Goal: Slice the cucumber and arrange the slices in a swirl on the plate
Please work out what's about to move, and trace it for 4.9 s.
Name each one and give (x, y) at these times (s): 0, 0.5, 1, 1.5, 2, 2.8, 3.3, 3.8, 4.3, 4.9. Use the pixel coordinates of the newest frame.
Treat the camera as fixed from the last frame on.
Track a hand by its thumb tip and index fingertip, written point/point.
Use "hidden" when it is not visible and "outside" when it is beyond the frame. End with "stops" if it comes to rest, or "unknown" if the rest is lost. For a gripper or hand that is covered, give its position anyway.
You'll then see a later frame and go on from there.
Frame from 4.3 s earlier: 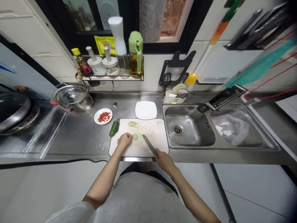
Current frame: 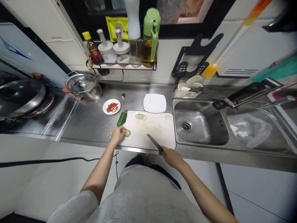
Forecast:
kitchen knife: (156, 144) (156, 144) (160, 140) (162, 141) (161, 141) (148, 137) (146, 138) (146, 137) (147, 137) (151, 142)
round cucumber slice: hidden hidden hidden hidden (144, 123) (138, 130) stops
left hand: (125, 132)/(125, 130) (125, 131)/(126, 131) (142, 119)/(142, 116) (143, 117)/(145, 116) (145, 123)/(143, 122) (133, 129)/(136, 127) stops
right hand: (165, 152)/(162, 151) (164, 152)/(162, 152) (165, 148)/(164, 145) (168, 151)/(167, 147) (167, 149)/(166, 147) (154, 143)/(154, 143) (152, 143)/(151, 142) (152, 142)/(151, 141) (155, 143)/(151, 141) (160, 150)/(157, 148)

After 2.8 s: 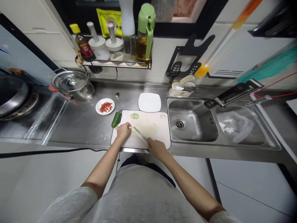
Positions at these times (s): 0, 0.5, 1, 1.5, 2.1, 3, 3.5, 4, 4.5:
kitchen knife: (143, 137) (142, 138) (141, 137) (142, 137) (146, 142) (147, 142) (147, 142) (148, 142) (155, 141)
round cucumber slice: (134, 129) (134, 129) (134, 129) (134, 129) (134, 129) (123, 134) stops
left hand: (128, 129)/(131, 127) (129, 128)/(130, 127) (129, 128)/(130, 126) (129, 128)/(130, 126) (130, 130)/(131, 128) (125, 137)/(124, 137) (121, 133)/(122, 132) (132, 125)/(132, 124) (136, 118)/(135, 115)
right hand: (150, 143)/(149, 142) (148, 142)/(147, 141) (148, 142)/(146, 140) (150, 143)/(147, 141) (156, 149)/(152, 147) (155, 149)/(153, 148) (155, 149)/(153, 148) (156, 148)/(154, 147) (160, 146)/(159, 145)

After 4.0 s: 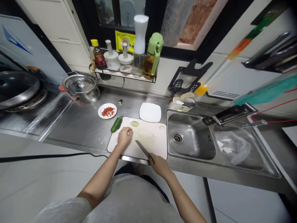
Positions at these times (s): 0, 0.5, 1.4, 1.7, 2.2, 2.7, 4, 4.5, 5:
kitchen knife: (145, 151) (152, 151) (152, 151) (151, 149) (151, 149) (150, 149) (145, 153) stops
round cucumber slice: hidden hidden (137, 126) (137, 139) stops
left hand: (131, 132)/(131, 131) (135, 125)/(135, 123) (135, 127)/(137, 125) (134, 139)/(138, 138) (132, 139)/(135, 138) (135, 141)/(137, 140) (133, 139)/(133, 139) stops
right hand: (152, 159)/(150, 158) (156, 158)/(155, 156) (157, 157)/(154, 153) (157, 157)/(154, 154) (157, 157)/(154, 155) (156, 157)/(154, 156) (149, 158)/(148, 157) stops

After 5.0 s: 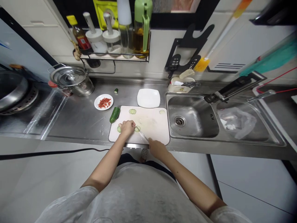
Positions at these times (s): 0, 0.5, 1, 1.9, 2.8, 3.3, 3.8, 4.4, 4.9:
kitchen knife: (146, 139) (148, 140) (155, 137) (152, 130) (158, 130) (158, 129) (155, 131) (147, 134) (145, 135)
round cucumber slice: (137, 129) (138, 129) (139, 129) (122, 127) hidden hidden hidden hidden hidden
round cucumber slice: hidden hidden hidden hidden (134, 111) (135, 111) (136, 123) (135, 126) (135, 126)
left hand: (134, 126)/(135, 126) (135, 125)/(135, 126) (137, 127)/(137, 127) (120, 127)/(120, 126) (134, 111)/(133, 108) (133, 110)/(135, 110) (133, 122)/(135, 120) (130, 123)/(132, 121) (131, 123)/(132, 121)
right hand: (152, 145)/(150, 143) (157, 149)/(154, 146) (161, 145)/(160, 145) (156, 136)/(156, 135) (162, 138)/(161, 135) (162, 136)/(161, 133) (159, 137)/(159, 138) (154, 141)/(153, 141) (152, 142)/(151, 141)

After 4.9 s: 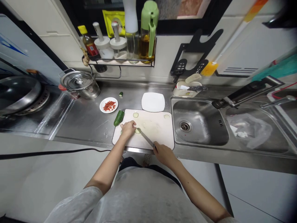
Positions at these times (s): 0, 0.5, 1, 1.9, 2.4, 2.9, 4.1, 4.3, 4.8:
kitchen knife: (148, 140) (148, 140) (147, 140) (149, 142) (153, 145) (157, 141) (157, 139) (158, 139) (161, 140)
round cucumber slice: (138, 131) (138, 131) (138, 131) (138, 131) (139, 130) (139, 132) (124, 132) hidden hidden
left hand: (135, 127)/(135, 126) (135, 127)/(135, 125) (135, 127)/(135, 125) (135, 128)/(136, 125) (137, 130)/(137, 128) (135, 131)/(138, 128) (122, 131)/(123, 130) (129, 124)/(129, 123) (135, 115)/(136, 113)
right hand: (155, 148)/(154, 147) (155, 148)/(154, 147) (154, 148)/(153, 147) (158, 153)/(155, 149) (163, 154)/(160, 152) (164, 149)/(163, 148) (163, 148)/(161, 146) (163, 148)/(162, 146) (166, 149)/(165, 148)

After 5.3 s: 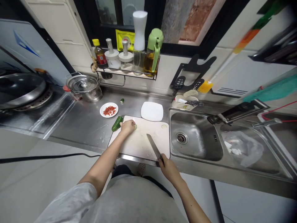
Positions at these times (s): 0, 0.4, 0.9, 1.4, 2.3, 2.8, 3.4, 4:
kitchen knife: (155, 149) (154, 148) (153, 150) (147, 152) (146, 154) (146, 154) (149, 156) (150, 158)
round cucumber slice: (135, 126) (138, 139) stops
left hand: (133, 126)/(135, 125) (135, 138)/(137, 137) stops
right hand: (161, 160)/(160, 158) (159, 159)/(158, 158) (158, 160)/(158, 159) (153, 162)/(153, 161) (153, 163)/(151, 161) (154, 164)/(151, 160) (157, 168)/(153, 164) (160, 174)/(156, 168)

